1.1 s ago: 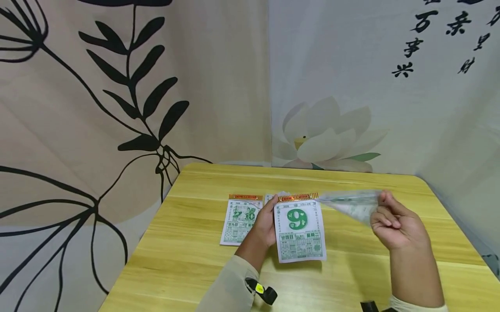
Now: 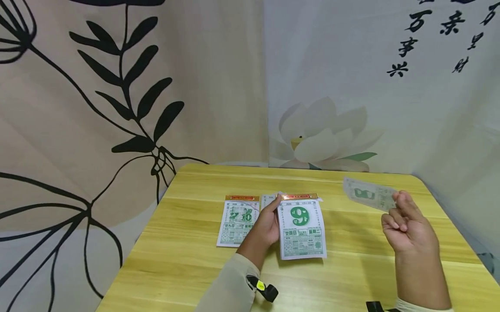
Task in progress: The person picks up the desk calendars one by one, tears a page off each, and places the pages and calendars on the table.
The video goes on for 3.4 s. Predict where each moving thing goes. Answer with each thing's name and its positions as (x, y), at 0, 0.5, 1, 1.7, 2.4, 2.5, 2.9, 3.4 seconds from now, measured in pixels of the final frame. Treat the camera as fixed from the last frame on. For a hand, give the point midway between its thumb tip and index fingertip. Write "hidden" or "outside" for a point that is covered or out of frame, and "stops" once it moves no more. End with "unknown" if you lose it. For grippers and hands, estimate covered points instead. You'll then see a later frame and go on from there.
tear-off calendar with green 9 and red-gold binding: (302, 227) (310, 225) (319, 228) stops
thin calendar page with green 8: (371, 195) (368, 195) (366, 196) (363, 207) (374, 217) (373, 218) (372, 221) (367, 226)
left hand: (279, 194) (297, 206) (307, 209) (309, 211) (304, 209) (305, 208) (303, 210) (299, 208)
right hand: (399, 192) (391, 195) (385, 196) (366, 198) (350, 216) (349, 218) (353, 224) (352, 232)

